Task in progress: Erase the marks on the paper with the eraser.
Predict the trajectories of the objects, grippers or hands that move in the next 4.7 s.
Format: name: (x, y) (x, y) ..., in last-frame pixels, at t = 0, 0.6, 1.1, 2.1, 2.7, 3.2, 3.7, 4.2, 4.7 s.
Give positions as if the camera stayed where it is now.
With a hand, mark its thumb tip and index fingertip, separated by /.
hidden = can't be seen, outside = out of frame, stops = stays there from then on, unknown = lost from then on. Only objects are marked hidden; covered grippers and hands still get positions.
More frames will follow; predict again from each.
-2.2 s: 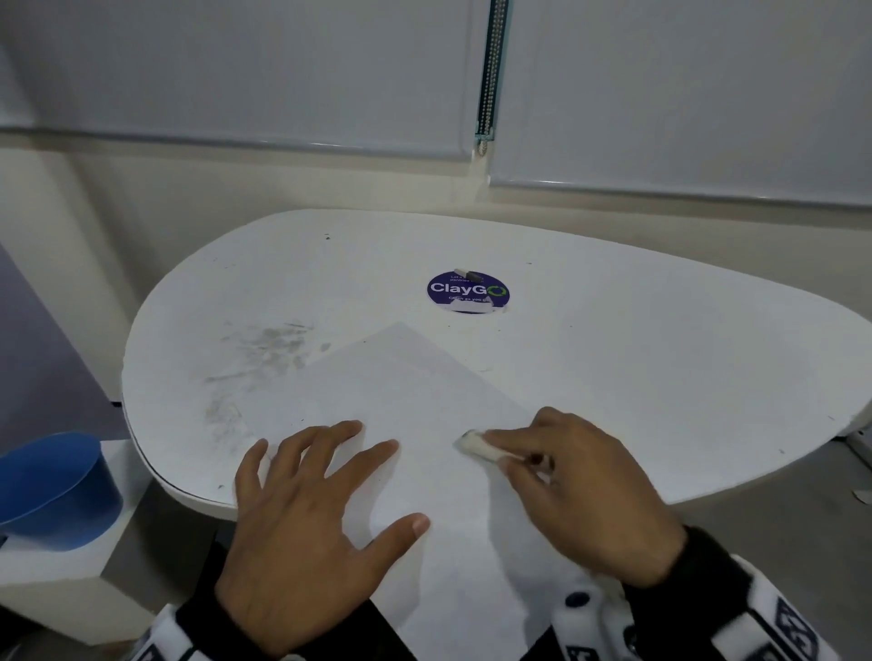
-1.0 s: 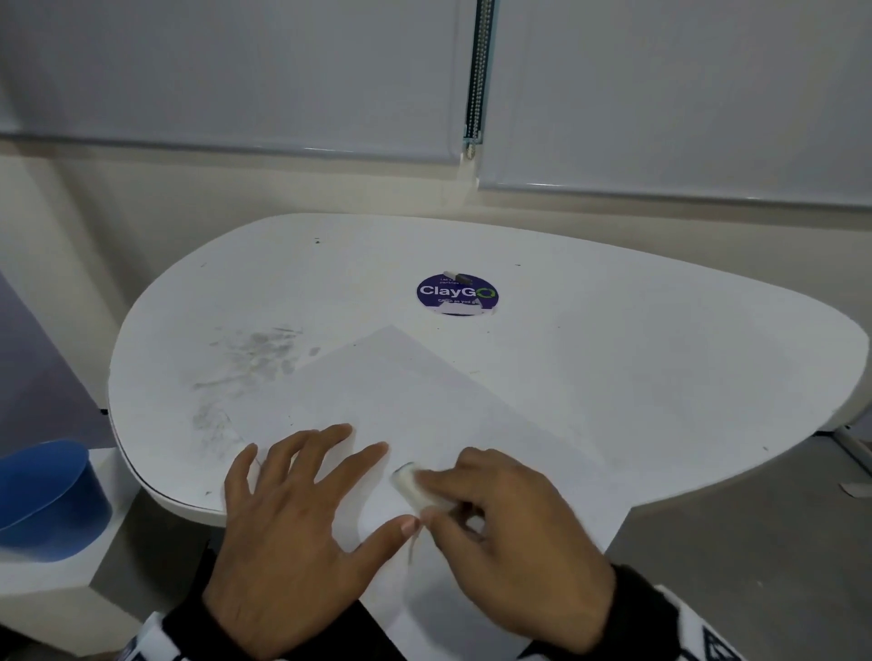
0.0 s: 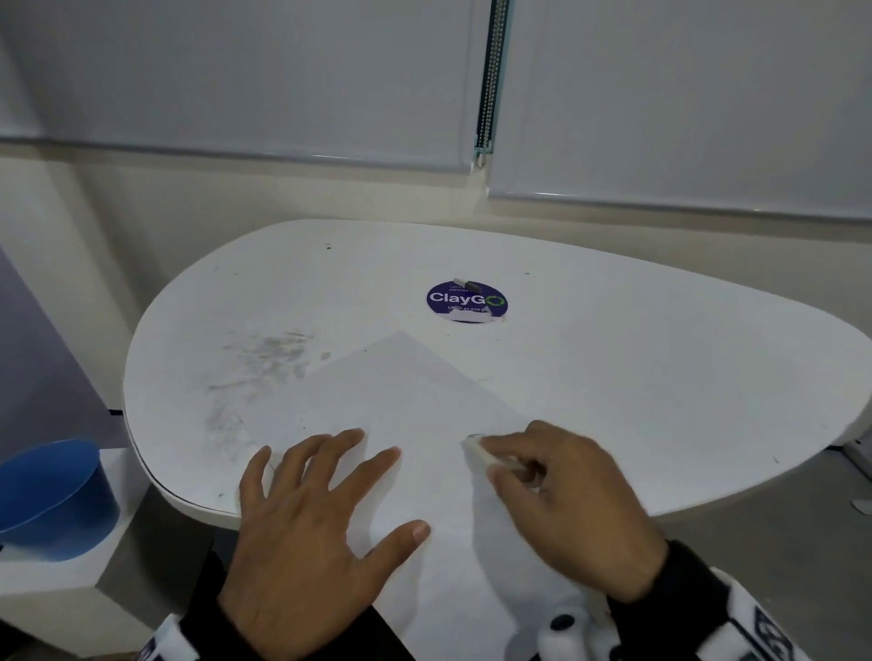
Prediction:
white eraser: (485, 454) (442, 496) (460, 449) (473, 449) (442, 492) (451, 476) (431, 492) (469, 468) (431, 489)
white sheet of paper: (436, 474) (457, 446) (464, 430) (463, 426) (465, 445) stops
left hand: (421, 525)/(397, 472) (423, 523)/(396, 470) (394, 497)/(391, 466) (412, 515)/(398, 468) (430, 526)/(398, 464) stops
right hand: (489, 468)/(464, 448) (446, 525)/(422, 491) (471, 467)/(452, 445) (485, 463)/(473, 443) (459, 509)/(443, 493) (461, 494)/(442, 480) (448, 510)/(429, 490) (474, 481)/(462, 466) (444, 508)/(431, 499)

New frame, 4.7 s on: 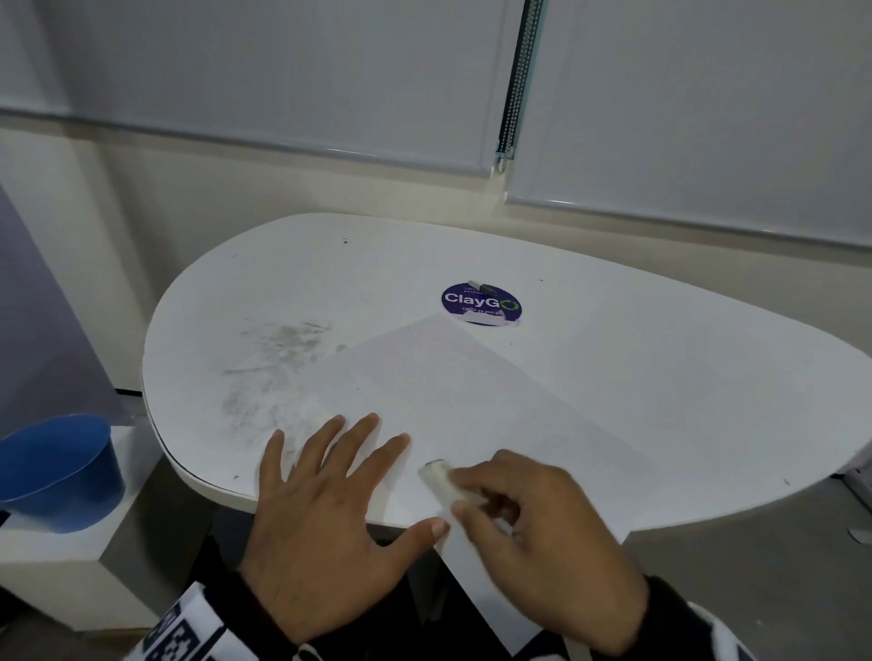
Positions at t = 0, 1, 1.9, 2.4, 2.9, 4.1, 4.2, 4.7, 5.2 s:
white eraser: (446, 485) (458, 478) (446, 493) (451, 494) (460, 465) (531, 403) (473, 444) (487, 426) (441, 417)
white sheet of paper: (478, 443) (480, 442) (477, 444) (476, 444) (474, 435) (462, 452) (460, 456) (459, 453) (446, 455)
left hand: (442, 523)/(409, 453) (442, 524)/(406, 457) (443, 524)/(407, 452) (442, 524)/(406, 452) (444, 522)/(408, 445) (434, 508)/(410, 435) (432, 507)/(410, 422) (440, 514)/(420, 428) (433, 510)/(387, 394)
right hand: (458, 505)/(444, 496) (467, 506)/(452, 483) (459, 508)/(440, 488) (467, 504)/(447, 491) (471, 487)/(455, 465) (543, 415)/(538, 408) (488, 459)/(476, 447) (510, 439)/(495, 428) (456, 417)/(446, 414)

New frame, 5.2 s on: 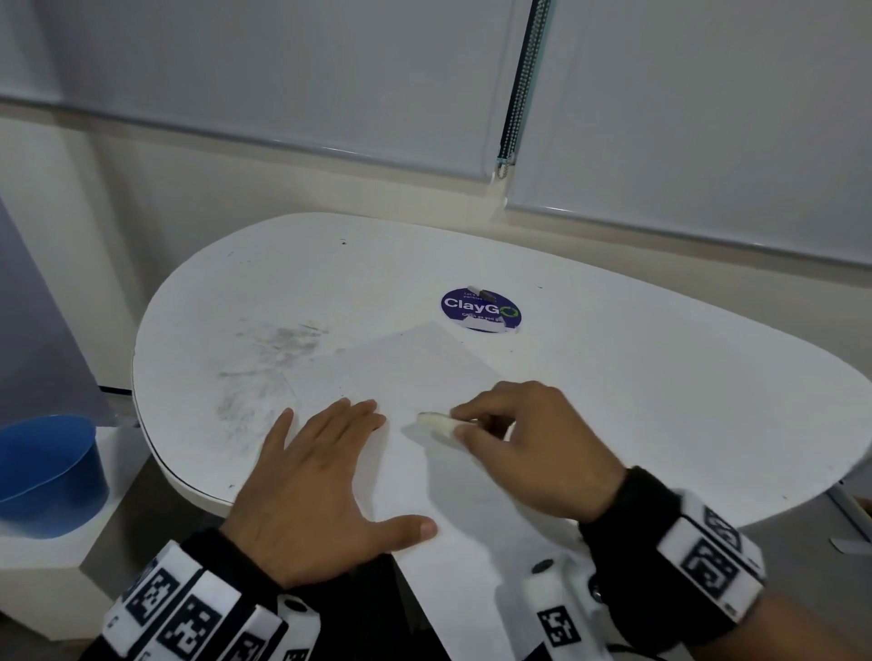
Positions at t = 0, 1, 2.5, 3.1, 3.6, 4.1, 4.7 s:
white eraser: (444, 427) (618, 394) (522, 431) (516, 424) (508, 438) (518, 453) (519, 468)
white sheet of paper: (450, 466) (467, 468) (451, 469) (450, 469) (450, 468) (435, 476) (433, 490)
left hand: (437, 524)/(388, 401) (374, 429)/(352, 379) (456, 507)/(439, 455) (455, 507)/(439, 455) (455, 508)/(441, 455) (460, 499)/(452, 441) (460, 512)/(462, 445)
right hand: (460, 427)/(449, 424) (644, 406)/(635, 396) (534, 432)/(519, 422) (524, 423)/(511, 424) (518, 431)/(507, 433) (533, 458)/(512, 440) (528, 466)/(506, 448)

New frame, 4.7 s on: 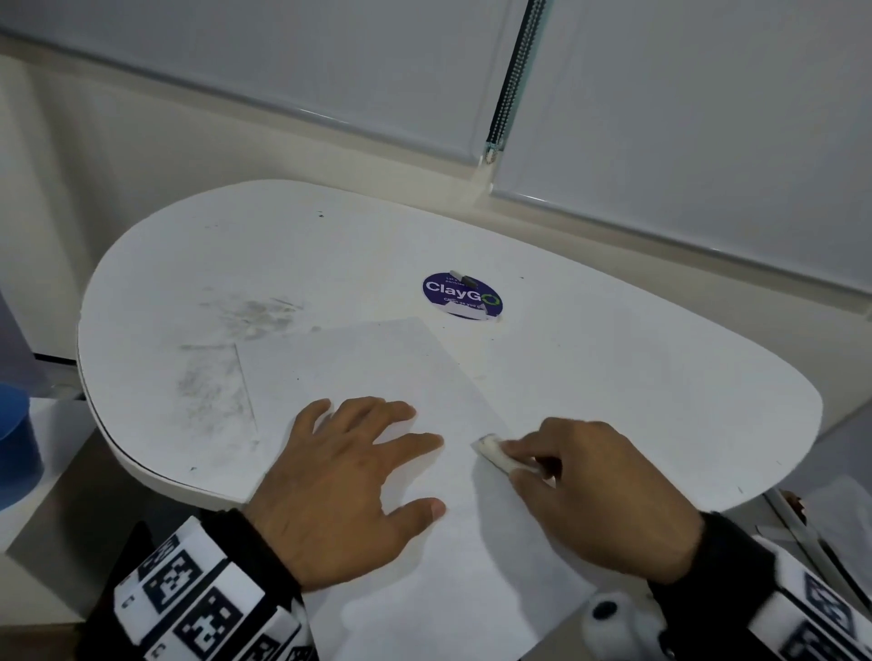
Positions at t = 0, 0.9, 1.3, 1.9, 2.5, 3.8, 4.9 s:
white eraser: (501, 457) (522, 453) (493, 437) (506, 414) (443, 379) (455, 490) (491, 429)
white sheet of paper: (414, 477) (413, 475) (412, 463) (411, 465) (408, 457) (400, 460) (441, 420)
left hand: (443, 501)/(443, 432) (449, 499)/(444, 419) (443, 504)/(465, 442) (443, 505)/(462, 457) (444, 509)/(449, 466) (455, 511)/(418, 410) (425, 495)/(396, 438)
right hand: (511, 456)/(488, 436) (525, 443)/(509, 441) (504, 430)/(495, 434) (512, 398)/(493, 394) (443, 363)/(438, 369) (474, 500)/(452, 485) (503, 440)/(491, 420)

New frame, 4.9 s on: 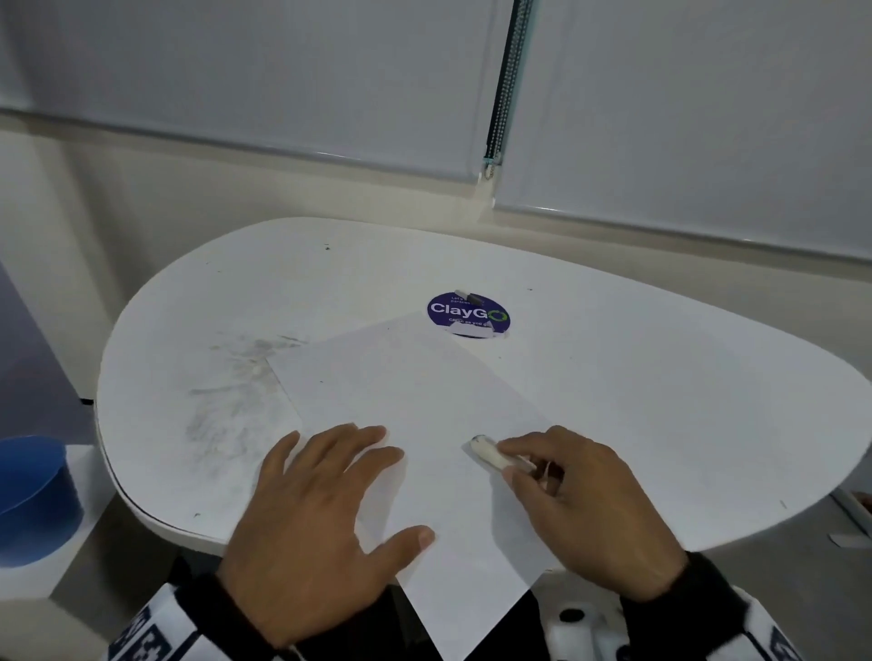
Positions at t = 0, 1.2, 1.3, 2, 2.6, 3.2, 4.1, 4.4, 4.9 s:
white eraser: (495, 455) (441, 517) (496, 469) (461, 488) (434, 514) (455, 491) (478, 470) (474, 464) (446, 522)
white sheet of paper: (441, 450) (457, 460) (457, 463) (459, 458) (457, 460) (461, 457) (453, 461) (453, 464) (460, 460)
left hand: (426, 530)/(401, 469) (431, 549)/(395, 470) (429, 545)/(394, 467) (431, 549)/(396, 468) stops
right hand: (508, 466)/(494, 446) (464, 523)/(441, 501) (505, 478)/(494, 471) (476, 498)/(458, 475) (452, 527)/(434, 495) (471, 500)/(451, 479) (489, 474)/(473, 456) (483, 468)/(466, 453) (462, 534)/(449, 516)

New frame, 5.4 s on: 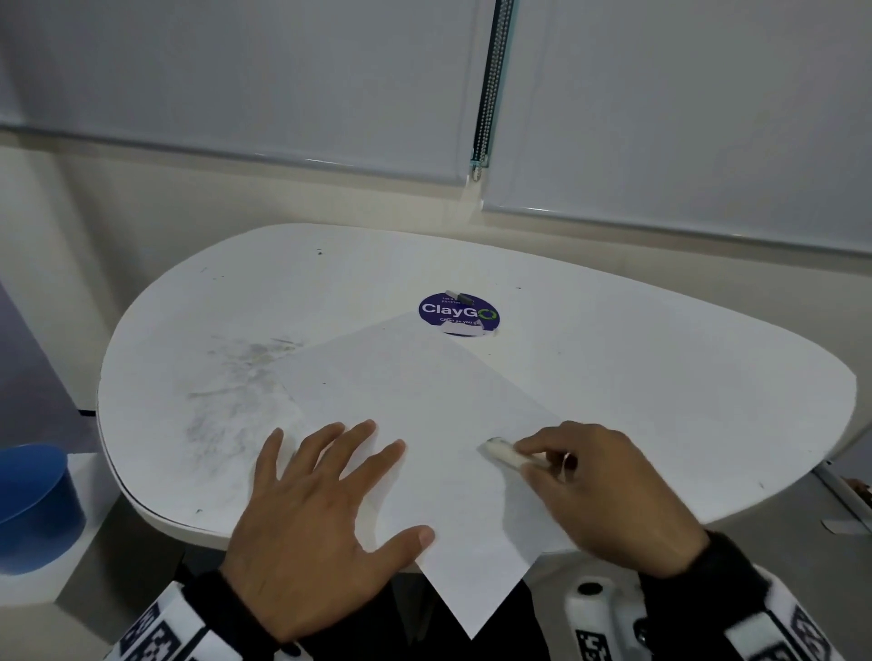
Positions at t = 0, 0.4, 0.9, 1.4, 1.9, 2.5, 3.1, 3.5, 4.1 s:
white eraser: (508, 455) (484, 474) (557, 439) (542, 433) (457, 483) (471, 476) (510, 456) (469, 491) (465, 485)
white sheet of paper: (446, 443) (430, 444) (433, 449) (431, 449) (417, 454) (413, 452) (412, 453) (415, 454) (391, 453)
left hand: (427, 528)/(401, 460) (425, 526)/(421, 457) (433, 541)/(419, 464) (428, 530)/(420, 454) (433, 542)/(431, 469) (430, 528)/(428, 479) (430, 526)/(428, 476) (429, 522)/(427, 478) (451, 521)/(423, 469)
right hand: (520, 458)/(508, 448) (503, 481)/(488, 472) (576, 452)/(561, 434) (549, 431)/(539, 426) (480, 495)/(455, 476) (488, 486)/(470, 466) (523, 468)/(504, 452) (489, 504)/(466, 484) (486, 497)/(465, 475)

